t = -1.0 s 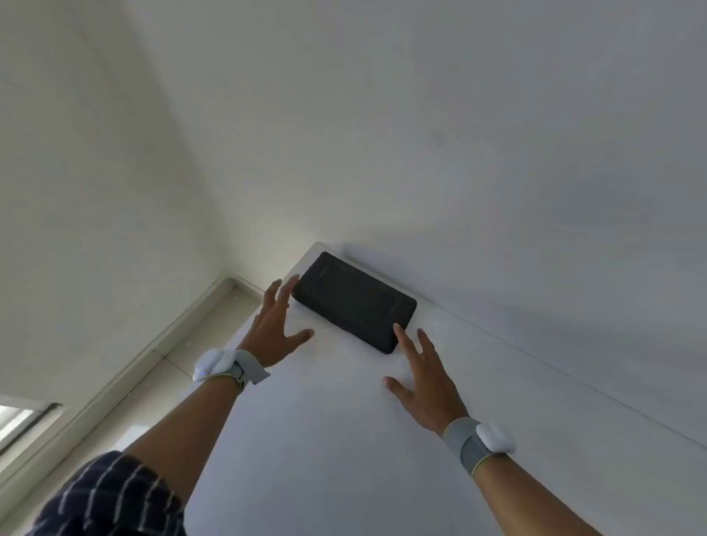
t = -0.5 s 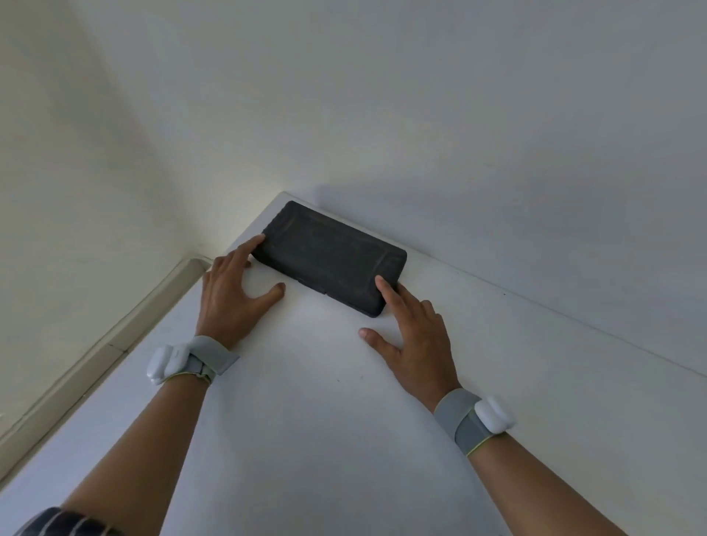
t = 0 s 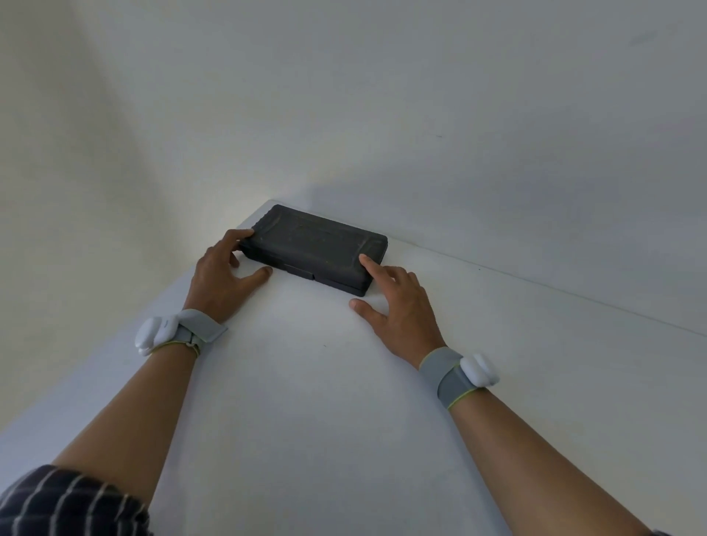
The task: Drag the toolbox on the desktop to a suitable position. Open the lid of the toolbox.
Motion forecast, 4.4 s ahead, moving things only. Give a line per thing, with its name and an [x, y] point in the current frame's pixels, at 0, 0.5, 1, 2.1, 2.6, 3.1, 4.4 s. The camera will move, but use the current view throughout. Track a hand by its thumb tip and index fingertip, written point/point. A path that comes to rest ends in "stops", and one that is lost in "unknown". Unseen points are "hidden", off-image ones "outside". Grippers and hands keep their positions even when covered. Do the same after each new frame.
black plastic toolbox: [314, 249] [336, 306] [398, 431] outside outside outside outside
left hand: [267, 268]/[255, 235] [276, 323]/[269, 291] [314, 432]/[310, 393] outside outside outside outside
right hand: [357, 297]/[367, 257] [389, 371]/[404, 320] outside/[505, 461] outside outside outside outside

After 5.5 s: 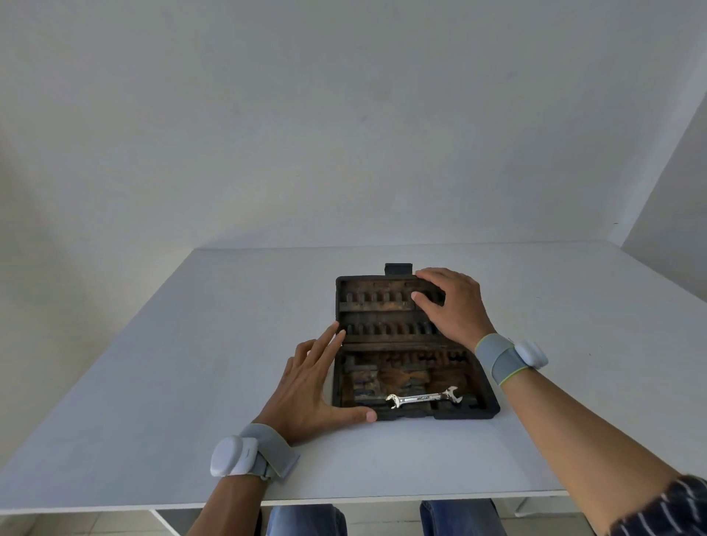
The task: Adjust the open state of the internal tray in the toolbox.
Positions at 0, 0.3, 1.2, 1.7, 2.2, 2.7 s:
black plastic toolbox: [409, 354] [410, 354] [409, 359] [403, 354] [398, 333] [400, 333]
left hand: [374, 411]/[343, 325] [374, 410]/[343, 329] [373, 408]/[343, 332] [372, 399]/[344, 329] [367, 369]/[340, 314] [366, 374]/[332, 313]
right hand: [415, 292]/[416, 277] [410, 301]/[413, 285] [430, 354]/[438, 314] [440, 419]/[445, 336] [426, 388]/[435, 319] [428, 391]/[441, 313]

